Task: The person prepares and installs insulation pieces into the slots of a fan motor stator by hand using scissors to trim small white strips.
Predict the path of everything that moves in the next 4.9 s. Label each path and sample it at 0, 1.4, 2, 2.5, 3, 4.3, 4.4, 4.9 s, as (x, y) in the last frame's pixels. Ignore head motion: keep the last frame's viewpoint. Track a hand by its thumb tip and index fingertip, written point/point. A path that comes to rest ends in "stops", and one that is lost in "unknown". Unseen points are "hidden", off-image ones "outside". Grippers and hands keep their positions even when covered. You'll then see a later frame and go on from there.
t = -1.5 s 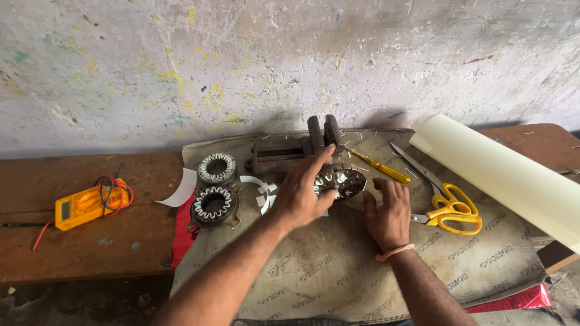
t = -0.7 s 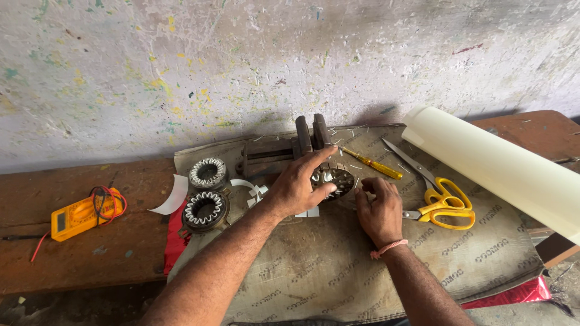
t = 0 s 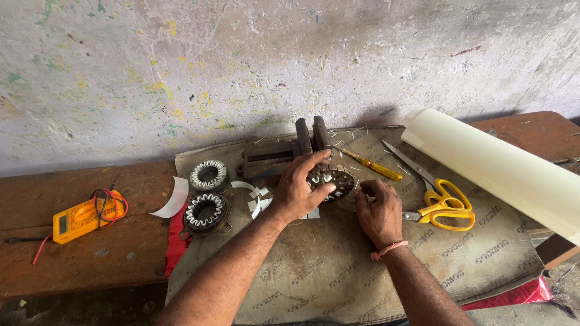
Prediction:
left hand: (330, 185)/(326, 153) (331, 187)/(326, 148) (330, 184)/(323, 150) (328, 181)/(323, 149) (326, 179)/(333, 143) (325, 179)/(339, 142) (326, 182)/(337, 141) (354, 187)/(340, 172)

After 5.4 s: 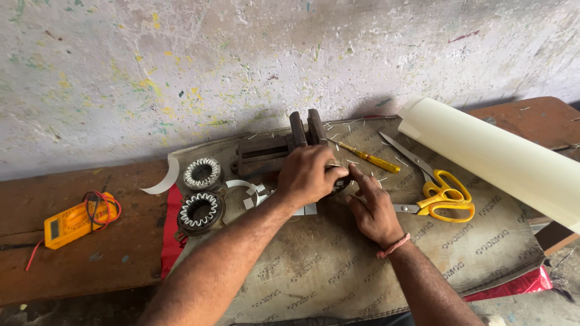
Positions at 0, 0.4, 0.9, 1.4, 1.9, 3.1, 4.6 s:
small white insulation square: (299, 212) (299, 212) hidden hidden hidden (299, 212) (321, 216)
left hand: (347, 171)/(329, 166) (337, 170)/(319, 164) (332, 169)/(318, 166) (323, 202)/(319, 188) (320, 215)/(315, 218) (303, 214)/(291, 204) (318, 223)/(315, 223)
right hand: (349, 199)/(352, 162) (344, 201)/(350, 163) (341, 208)/(347, 163) (357, 196)/(363, 164) (357, 197)/(362, 172) (354, 198)/(355, 180) (357, 198)/(358, 183)

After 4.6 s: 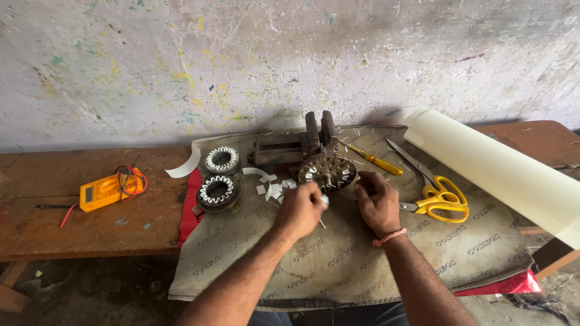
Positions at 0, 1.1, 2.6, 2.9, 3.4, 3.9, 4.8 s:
large yellow-handled scissors: (421, 207) (381, 157) (392, 186) (390, 189) (380, 199) (379, 195) (391, 207)
left hand: (321, 207)/(318, 205) (322, 201)/(326, 209) (303, 172)/(302, 156) (303, 173)/(301, 156) (304, 173)/(300, 155) (303, 175)/(300, 156) (318, 205)/(317, 180)
right hand: (358, 185)/(360, 173) (351, 202)/(357, 199) (344, 180)/(342, 177) (343, 181)/(342, 176) (339, 185)/(339, 181) (336, 183)/(335, 178) (340, 216)/(337, 219)

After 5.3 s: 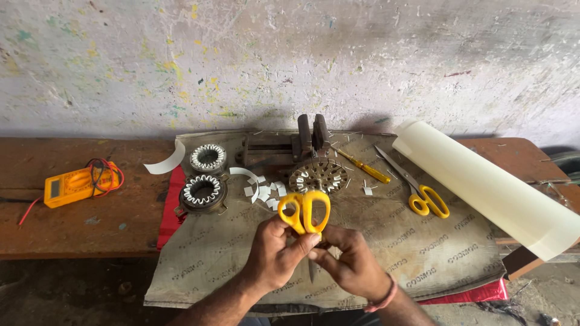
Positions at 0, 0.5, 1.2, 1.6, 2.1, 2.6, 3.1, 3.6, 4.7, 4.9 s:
large yellow-handled scissors: (310, 235) (307, 238) (357, 237) (390, 203) (371, 202) (380, 201) (376, 203) (360, 184) (368, 186) (361, 184)
left hand: (316, 238)/(317, 232) (314, 240)/(312, 231) (344, 232)/(343, 228) (308, 194)/(308, 190) (320, 197)/(317, 191) (324, 200)/(317, 189) (324, 202)/(317, 188) (317, 202)/(312, 182) stops
right hand: (307, 255)/(306, 250) (315, 246)/(310, 243) (322, 245)/(320, 223) (359, 196)/(353, 189) (345, 193)/(346, 190) (350, 192)/(350, 187) (350, 193)/(349, 187) (338, 186)/(338, 179) (347, 185)/(349, 178) (340, 185)/(343, 181)

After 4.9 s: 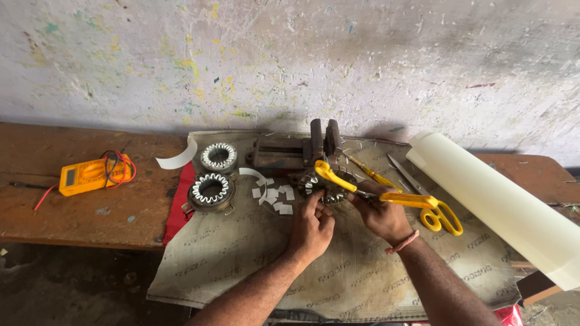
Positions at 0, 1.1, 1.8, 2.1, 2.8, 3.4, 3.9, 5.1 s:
large yellow-handled scissors: (372, 196) (432, 178) (393, 164) (387, 181) stops
small white insulation square: hidden (313, 210) (313, 210) (313, 210) (336, 218) (355, 225) stops
left hand: (327, 214)/(323, 193) (303, 223)/(307, 213) (276, 253)/(282, 245) (292, 225)/(291, 215) (312, 213)/(307, 218) (340, 224)/(339, 217) (346, 224)/(347, 211) (347, 222)/(347, 221)
right hand: (349, 195)/(353, 191) (418, 186)/(414, 187) (385, 172)/(396, 168) (386, 187)/(392, 176) (373, 209)/(375, 201) (361, 224)/(362, 214) (359, 226)/(357, 217) (360, 225)/(360, 222)

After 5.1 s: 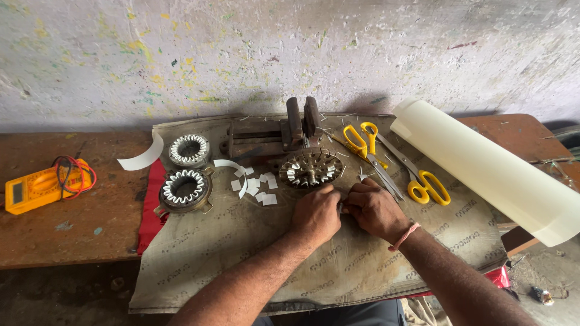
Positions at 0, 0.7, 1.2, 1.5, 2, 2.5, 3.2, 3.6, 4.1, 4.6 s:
large yellow-handled scissors: (371, 158) (371, 158) (371, 158) (373, 155) (409, 130) (429, 176) (409, 229) (405, 222) (403, 221) (431, 217)
left hand: (333, 207)/(333, 206) (334, 209)/(335, 208) (328, 215)/(333, 211) (332, 215)/(336, 209) (334, 213)/(334, 208) (342, 210)/(336, 211) (345, 219)/(337, 214) (344, 223)/(333, 218) stops
right hand: (346, 210)/(346, 206) (345, 213)/(344, 207) (373, 202)/(368, 191) (393, 182)/(402, 185) (472, 96)/(471, 99) (433, 135)/(425, 140) (357, 201)/(368, 199) (352, 199)/(362, 199) (350, 199)/(359, 199) (391, 185)/(386, 180)

